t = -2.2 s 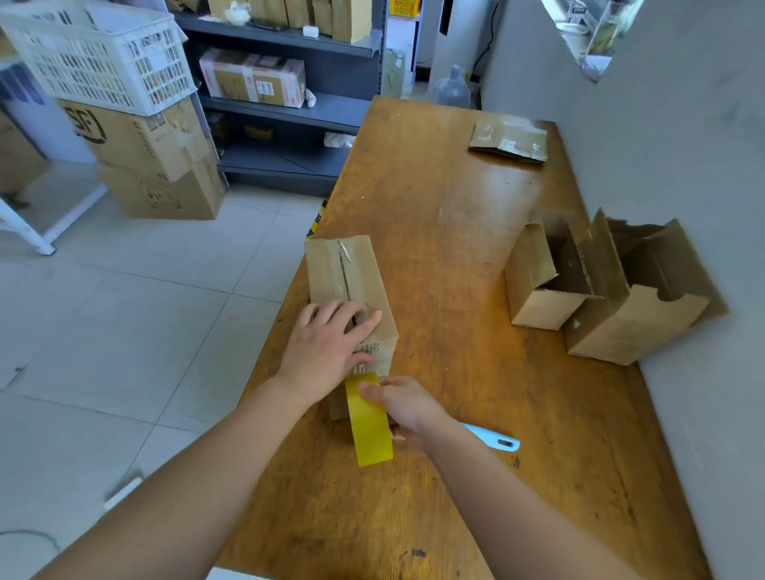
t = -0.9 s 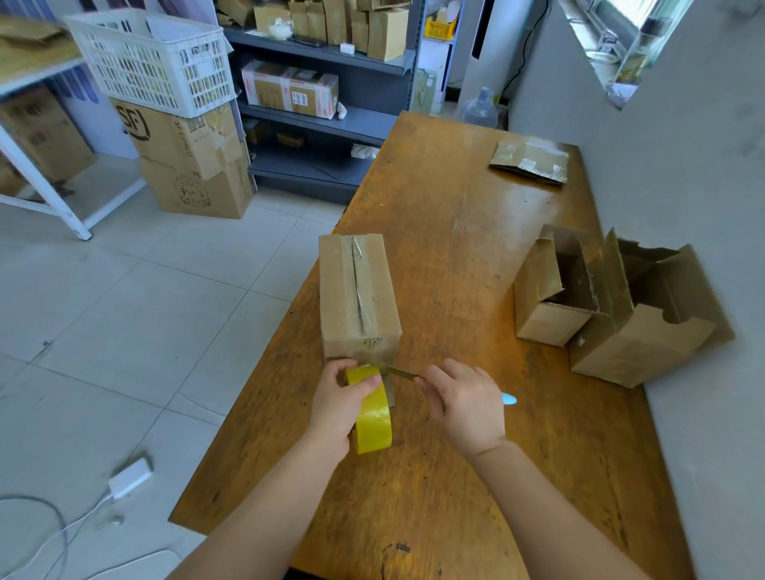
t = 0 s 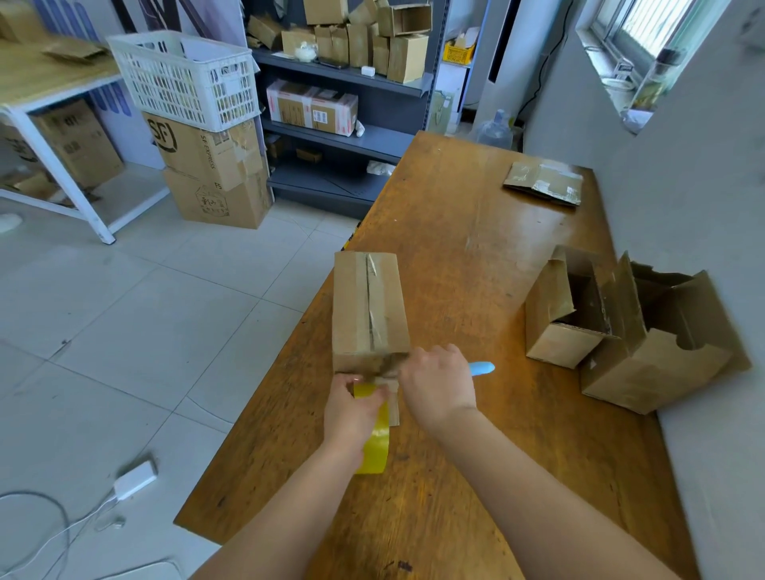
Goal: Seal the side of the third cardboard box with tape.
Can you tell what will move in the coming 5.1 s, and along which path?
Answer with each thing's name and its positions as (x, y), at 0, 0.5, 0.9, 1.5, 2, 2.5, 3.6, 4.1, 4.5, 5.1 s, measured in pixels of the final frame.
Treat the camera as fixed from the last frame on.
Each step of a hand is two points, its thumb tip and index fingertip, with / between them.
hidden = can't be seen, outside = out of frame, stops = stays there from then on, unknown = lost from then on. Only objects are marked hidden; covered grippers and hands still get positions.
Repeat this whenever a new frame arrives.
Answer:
yellow tape roll: (373, 428) (372, 437) (373, 440) (363, 455) (355, 431) (349, 352) (367, 292) (417, 308) (458, 320) (445, 334)
blue-handled knife: (436, 374) (425, 433) (418, 435) stops
left hand: (388, 380)/(367, 377) (378, 381)/(371, 382) (366, 385)/(374, 385) (367, 403)/(372, 407) (366, 377)/(372, 378) (319, 287)/(348, 290) (334, 256)/(335, 266) (320, 238)/(322, 249) (320, 282)/(324, 291) (319, 320)/(319, 332)
right hand: (418, 367)/(415, 373) (423, 411)/(425, 412) (362, 374)/(371, 339) (367, 389)/(372, 340) (382, 349)/(375, 317) (341, 340)/(360, 287) (358, 305)/(364, 259) (405, 255)/(432, 293) (433, 263)/(470, 303) (415, 294)/(448, 316)

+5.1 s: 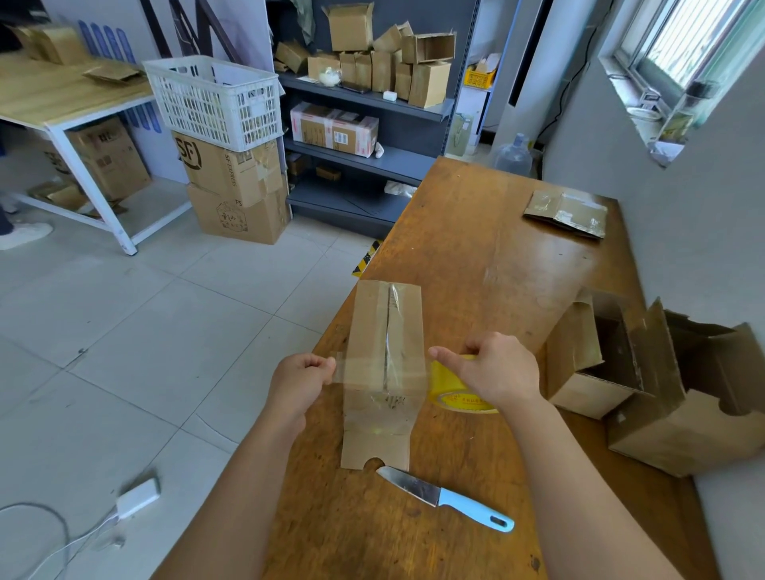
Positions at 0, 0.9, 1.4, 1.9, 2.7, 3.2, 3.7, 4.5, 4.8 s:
small taped cardboard box: (385, 361) (385, 361) (387, 366) (376, 348) (373, 342) (377, 345) stops
yellow tape roll: (464, 385) (452, 400) (438, 415) (412, 421) (362, 444) (348, 442) stops
blue-handled knife: (442, 496) (442, 496) (442, 496) (442, 496) (442, 496) (442, 496) (442, 496) (430, 508) (447, 446)
left hand: (331, 361)/(331, 376) (343, 378)/(351, 393) (359, 363)/(358, 372) (382, 381)/(344, 336) (344, 360)/(340, 319) (346, 363)/(341, 319) (340, 391)/(333, 352) (356, 400)/(328, 344) (357, 402)/(328, 345)
right hand: (433, 341)/(467, 365) (429, 360)/(453, 386) (428, 369)/(439, 401) (402, 390)/(408, 406) (354, 386)/(367, 420) (342, 395)/(342, 413) (349, 404)/(339, 417) (450, 513)/(445, 491) (447, 445)/(440, 436)

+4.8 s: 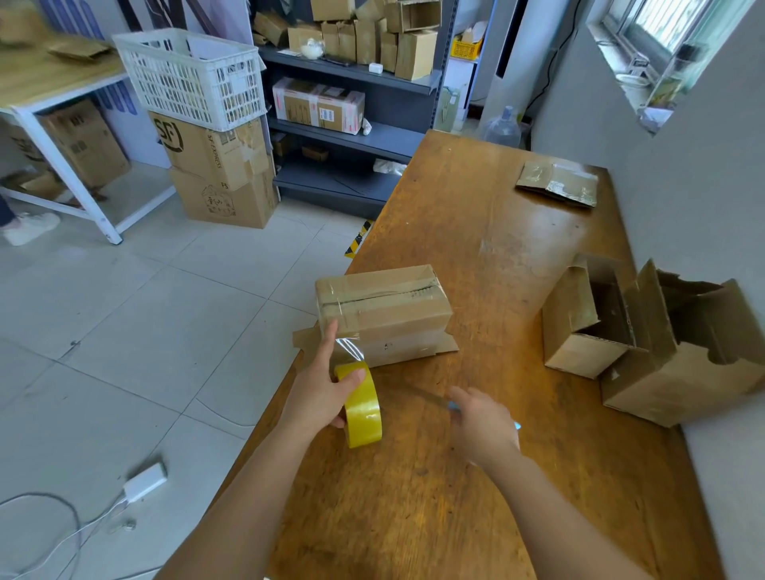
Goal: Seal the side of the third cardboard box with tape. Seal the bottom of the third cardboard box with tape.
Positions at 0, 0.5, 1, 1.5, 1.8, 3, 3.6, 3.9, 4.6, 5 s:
small taped cardboard box: (382, 317) (382, 317) (382, 317) (382, 317) (382, 317) (379, 308) (380, 308) (372, 302) (359, 316) (357, 274)
yellow tape roll: (360, 404) (360, 406) (361, 406) (360, 404) (359, 403) (359, 407) (349, 422) (346, 411) (333, 401) (345, 407)
blue-handled knife: (453, 405) (421, 360) (415, 344) (407, 337) (422, 381) (421, 429) stops
left hand: (363, 370)/(332, 316) (365, 371)/(330, 314) (366, 370)/(330, 319) (365, 364)/(330, 317) (366, 365)/(330, 310) (361, 375)/(352, 364) (357, 384)/(346, 373) (350, 372)/(340, 354) (347, 360)/(299, 310) (371, 371)/(340, 299)
right hand: (452, 407)/(444, 399) (409, 370)/(417, 374) (413, 366)/(416, 369) (420, 354)/(413, 365) (421, 382)/(421, 384) (348, 347)/(346, 323) (358, 354)/(346, 323) (377, 322)/(380, 261) (385, 345)/(404, 291) (368, 294)/(418, 257)

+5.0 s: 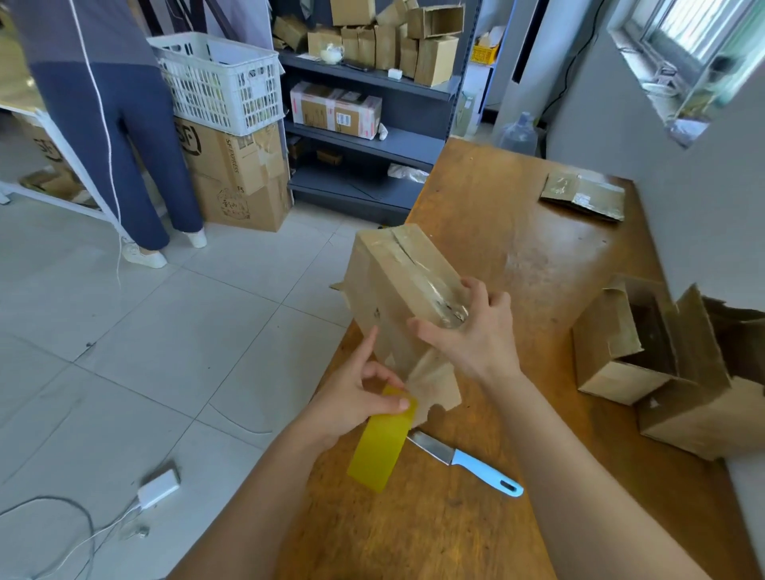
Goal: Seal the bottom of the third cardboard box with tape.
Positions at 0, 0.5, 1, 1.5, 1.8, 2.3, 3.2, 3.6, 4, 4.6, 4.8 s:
small taped cardboard box: (404, 305) (395, 373) (394, 378) (393, 385) (408, 404) stops
yellow tape roll: (382, 439) (317, 486) (322, 451) (344, 405) (377, 380) (400, 331) (437, 365) (445, 367) (447, 358) (506, 369) (515, 381)
left hand: (410, 402)/(375, 323) (362, 466)/(365, 371) (346, 423)/(370, 334) (369, 366)/(357, 299) (392, 335)/(366, 282) (342, 265)/(336, 241) (398, 322)/(395, 263) (399, 308)/(383, 282) (403, 326)/(407, 340) (327, 308)/(332, 324) (327, 355)/(329, 372)
right hand: (409, 322)/(457, 281) (373, 392)/(437, 367) (397, 380)/(419, 352) (373, 429)/(415, 368) (427, 320)/(418, 376) (398, 318)/(397, 325) (421, 301)/(403, 289) (419, 302)/(415, 308) (410, 323)/(410, 288) (479, 316)/(526, 347) (474, 339)/(523, 367)

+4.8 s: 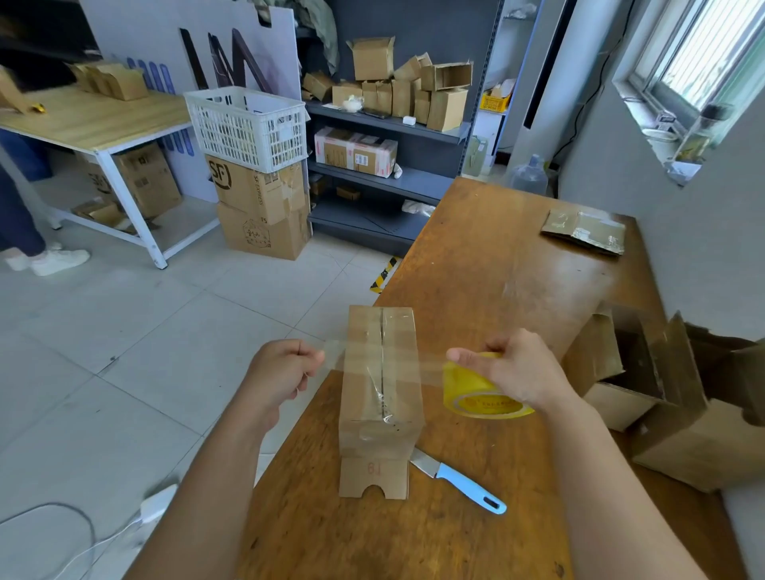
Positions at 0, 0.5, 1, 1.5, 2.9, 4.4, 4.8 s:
small taped cardboard box: (381, 387) (381, 387) (381, 387) (381, 387) (386, 367) (393, 364) (395, 362)
yellow tape roll: (486, 386) (475, 402) (471, 407) (460, 421) (424, 456) (372, 461) (375, 460)
left hand: (318, 356)/(319, 371) (315, 395)/(318, 406) (314, 402)/(316, 414) (328, 418)/(330, 427) (400, 408)/(353, 357) (375, 412)/(339, 339) (373, 420)/(335, 373)
right hand: (449, 346)/(496, 374) (440, 370)/(484, 390) (434, 377)/(473, 395) (429, 392)/(467, 411) (403, 404)/(423, 434) (360, 443)/(356, 447) (383, 432)/(372, 446)

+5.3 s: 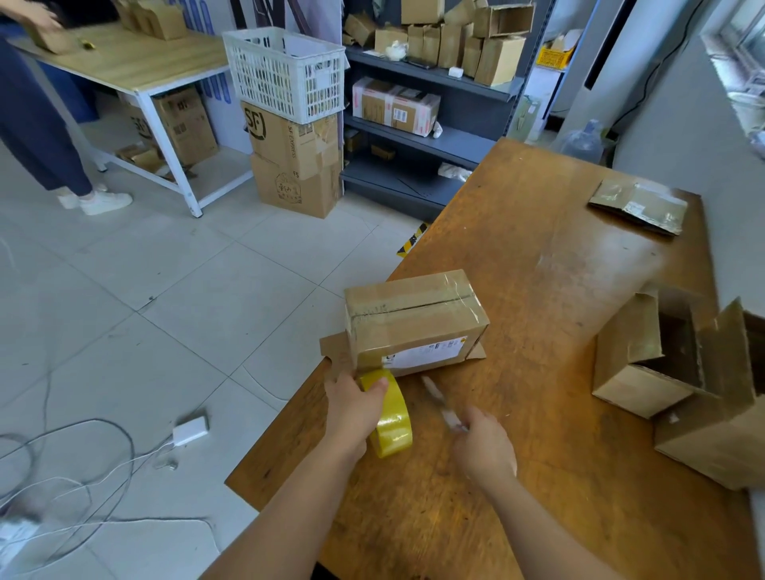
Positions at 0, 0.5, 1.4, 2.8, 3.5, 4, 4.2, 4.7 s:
small taped cardboard box: (414, 324) (414, 324) (414, 324) (414, 324) (414, 324) (414, 324) (414, 324) (423, 307)
yellow tape roll: (387, 414) (388, 418) (389, 425) (339, 418) (355, 428) (355, 423) (362, 428) (362, 428)
blue-handled knife: (460, 431) (448, 376) (440, 372) (452, 435) stops
left hand: (382, 373)/(361, 365) (397, 380)/(370, 370) (391, 374)/(380, 372) (398, 421)/(399, 420) (407, 425)/(407, 417) (400, 421)/(402, 416) (396, 340)/(396, 312) (405, 344)/(379, 279)
right hand: (464, 424)/(458, 422) (434, 381)/(433, 383) (424, 373)/(423, 377) (391, 427)/(391, 425) (418, 437)/(409, 444) (421, 350)/(420, 359) (416, 332)/(416, 351) (411, 336)/(415, 347)

